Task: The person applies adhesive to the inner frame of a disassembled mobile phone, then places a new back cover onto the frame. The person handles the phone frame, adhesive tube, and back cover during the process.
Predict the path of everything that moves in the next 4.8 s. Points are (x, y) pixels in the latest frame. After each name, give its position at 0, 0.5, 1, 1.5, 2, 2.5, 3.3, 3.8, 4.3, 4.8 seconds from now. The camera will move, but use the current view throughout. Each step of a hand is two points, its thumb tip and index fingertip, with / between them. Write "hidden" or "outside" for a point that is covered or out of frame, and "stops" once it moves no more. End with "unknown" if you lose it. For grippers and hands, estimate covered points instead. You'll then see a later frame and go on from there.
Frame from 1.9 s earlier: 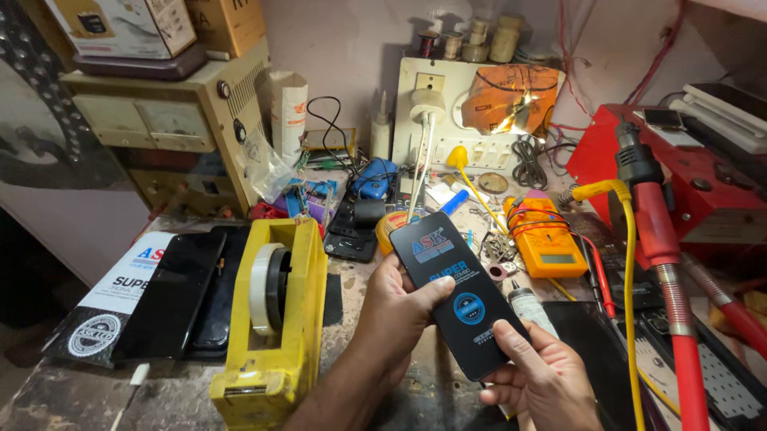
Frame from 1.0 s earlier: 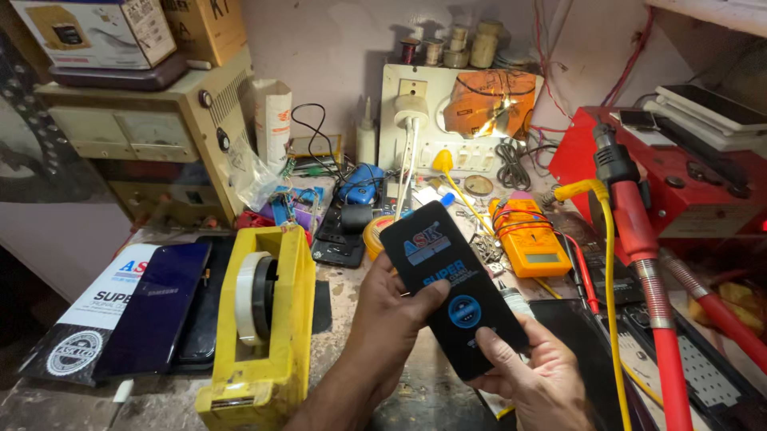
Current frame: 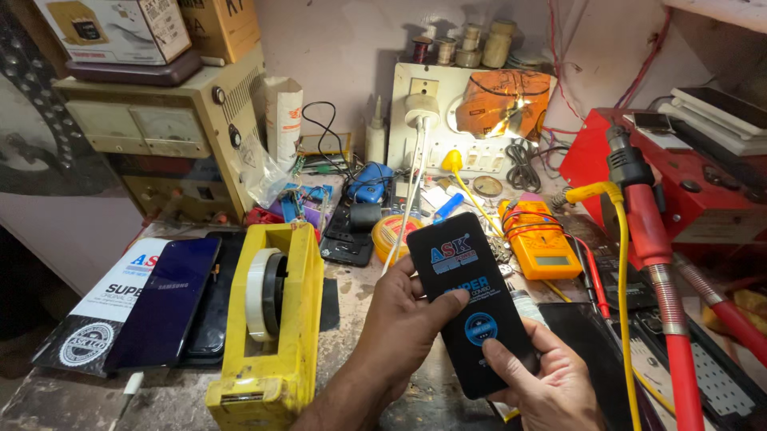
black phone frame with screen: (471, 304) (472, 309) (448, 268) (454, 269) (457, 308) (425, 311) (447, 301) (445, 295) (476, 286) (474, 289)
left hand: (465, 298)/(453, 258) (465, 299)/(459, 259) (440, 274)/(420, 231) (444, 277)/(420, 236) (403, 260)/(415, 257) (357, 250)/(445, 268) (398, 260)/(469, 279) (401, 258)/(462, 275) (482, 299)/(496, 263) (485, 310)/(480, 262)
right hand: (491, 346)/(489, 322) (496, 341)/(485, 327) (527, 358)/(533, 336) (534, 329)/(534, 317) (496, 372)/(513, 349) (469, 393)/(499, 361) (467, 381)/(489, 347) (479, 369)/(493, 343) (527, 374)/(541, 355) (528, 386)/(537, 354)

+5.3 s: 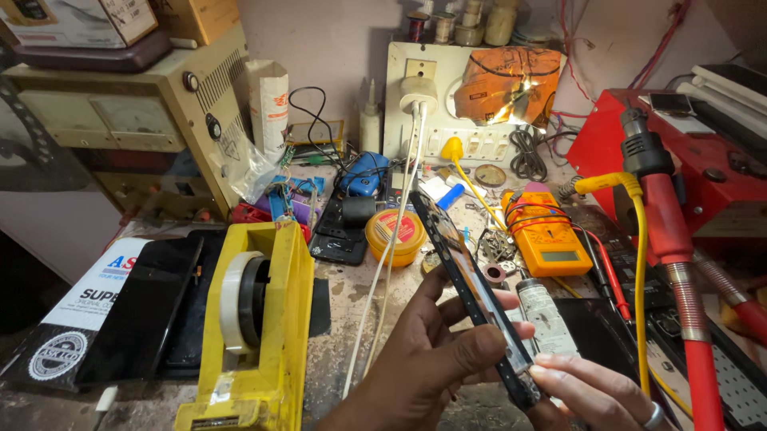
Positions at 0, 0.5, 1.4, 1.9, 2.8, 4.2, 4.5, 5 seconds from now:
black phone frame with screen: (475, 299) (471, 297) (449, 333) (456, 327) (455, 330) (475, 333) (477, 338) (486, 355)
left hand: (494, 337)/(484, 267) (482, 343)/(481, 265) (369, 264)/(492, 300) (397, 276)/(486, 295) (401, 275)/(487, 280) (442, 289)/(485, 296) (433, 286)/(488, 293) (434, 282)/(494, 301)
right hand: (533, 392)/(535, 376) (533, 388)/(533, 382) (495, 390)/(510, 364) (457, 333)/(487, 302) (459, 332)/(476, 306) (491, 337)/(492, 308) (486, 335)/(491, 306) (509, 336)/(499, 309)

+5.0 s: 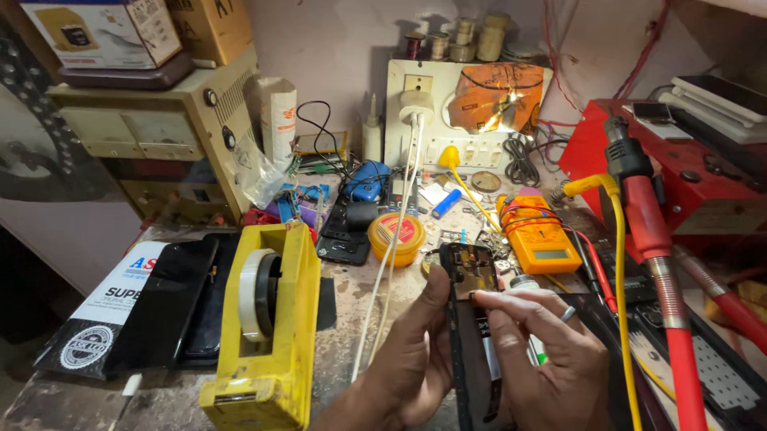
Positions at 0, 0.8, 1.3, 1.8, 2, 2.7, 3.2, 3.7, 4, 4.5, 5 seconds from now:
black phone frame with screen: (476, 333) (480, 334) (484, 341) (488, 341) (488, 340) (494, 342) (488, 342) (493, 341) (496, 343) stops
left hand: (430, 270)/(483, 287) (447, 276)/(484, 289) (444, 279)/(490, 299) (441, 282)/(491, 299) (441, 277)/(493, 296) (455, 287)/(496, 299) (455, 285)/(496, 295) (448, 284)/(498, 295) (456, 289)/(506, 301) (451, 285)/(504, 295) (456, 289)/(500, 294)
right hand: (496, 315)/(487, 292) (501, 318)/(492, 297) (511, 326)/(494, 299) (513, 327)/(495, 303) (515, 328)/(494, 303) (520, 327)/(502, 306) (512, 329)/(493, 310) (522, 324)/(505, 308) (522, 317)/(507, 309) (529, 328)/(509, 311) (528, 328)/(513, 311)

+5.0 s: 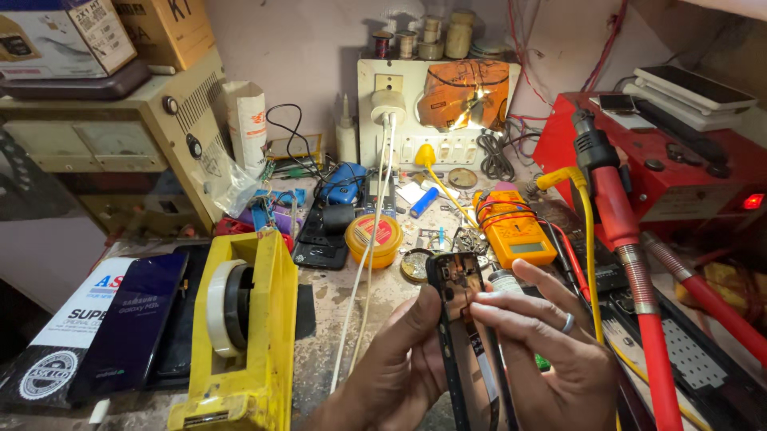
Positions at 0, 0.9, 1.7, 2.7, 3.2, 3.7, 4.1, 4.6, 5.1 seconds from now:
black phone frame with screen: (470, 341) (467, 346) (431, 340) (468, 274) (466, 288) (476, 293) (477, 293) (477, 302) (476, 313)
left hand: (423, 290)/(469, 292) (444, 296)/(469, 288) (360, 264)/(462, 286) (469, 343)/(459, 264) (463, 342)/(454, 270) (467, 351)/(470, 284) (470, 337)/(472, 287) (472, 338)/(475, 293) (473, 337)/(479, 299)
right hand: (497, 324)/(481, 309) (494, 331)/(475, 309) (508, 371)/(500, 341) (476, 346)/(495, 275) (496, 342)/(499, 269) (478, 332)/(478, 287) (476, 317)/(479, 285) (477, 308)/(475, 289) (479, 306)/(479, 283)

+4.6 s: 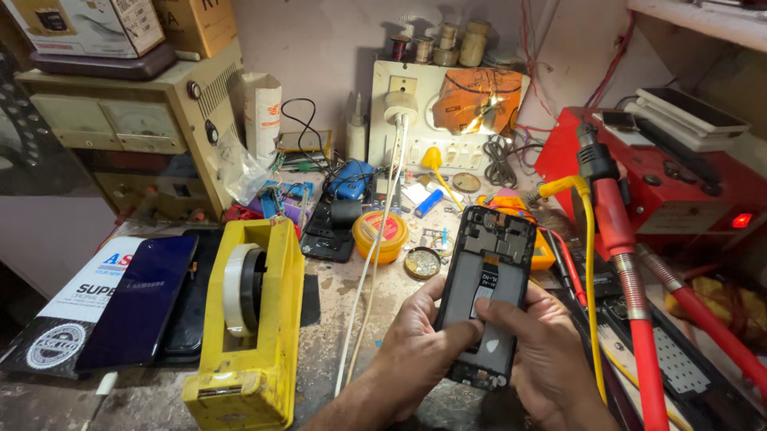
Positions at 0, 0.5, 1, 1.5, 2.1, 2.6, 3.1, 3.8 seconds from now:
black phone frame with screen: (485, 297) (484, 307) (482, 314) (483, 319) (478, 320) (465, 325) (430, 314) (420, 316)
white and green adhesive tube: hidden hidden hidden hidden hidden hidden (515, 321) (525, 289)
left hand: (480, 329)/(484, 288) (482, 327)/(488, 293) (482, 325)/(491, 306) (484, 324)/(492, 311) (477, 317)/(485, 310) (466, 312)/(474, 295) (421, 282)/(431, 285) (412, 282)/(419, 276)
right hand: (484, 303)/(483, 285) (487, 300)/(487, 280) (489, 295)/(489, 278) (494, 292)/(488, 278) (495, 293)/(489, 275) (474, 296)/(466, 287) (489, 346)/(516, 320) (472, 364)/(500, 334)

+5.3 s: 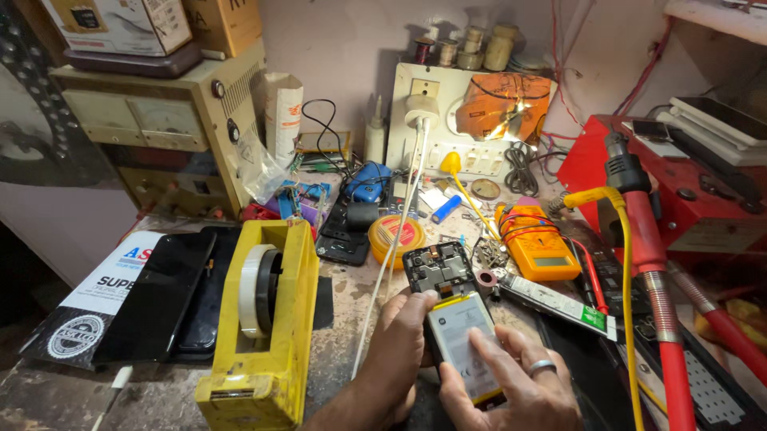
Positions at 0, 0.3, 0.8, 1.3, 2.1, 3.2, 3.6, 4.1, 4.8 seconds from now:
black phone frame with screen: (453, 318) (464, 323) (465, 325) (470, 327) (477, 333) (485, 344) (483, 343) (483, 348) (435, 326)
white phone battery with yellow edges: (467, 346) (474, 340) (472, 336) (476, 340) (484, 349) (492, 367) (490, 372) (489, 375) (524, 389)
left hand: (428, 298)/(447, 302) (456, 318)/(466, 303) (456, 310)/(467, 299) (466, 317)/(474, 306) (475, 321)/(480, 303) (484, 336)/(495, 318) (485, 340)/(495, 319) (480, 323)/(493, 321) (417, 285)/(425, 283)
right hand: (449, 371)/(479, 332) (454, 368)/(480, 327) (508, 349)/(496, 325) (502, 352)/(488, 337) (513, 368)/(498, 342) (525, 336)/(534, 309) (506, 321)/(505, 300) (497, 326)/(497, 297) (523, 327)/(525, 325)

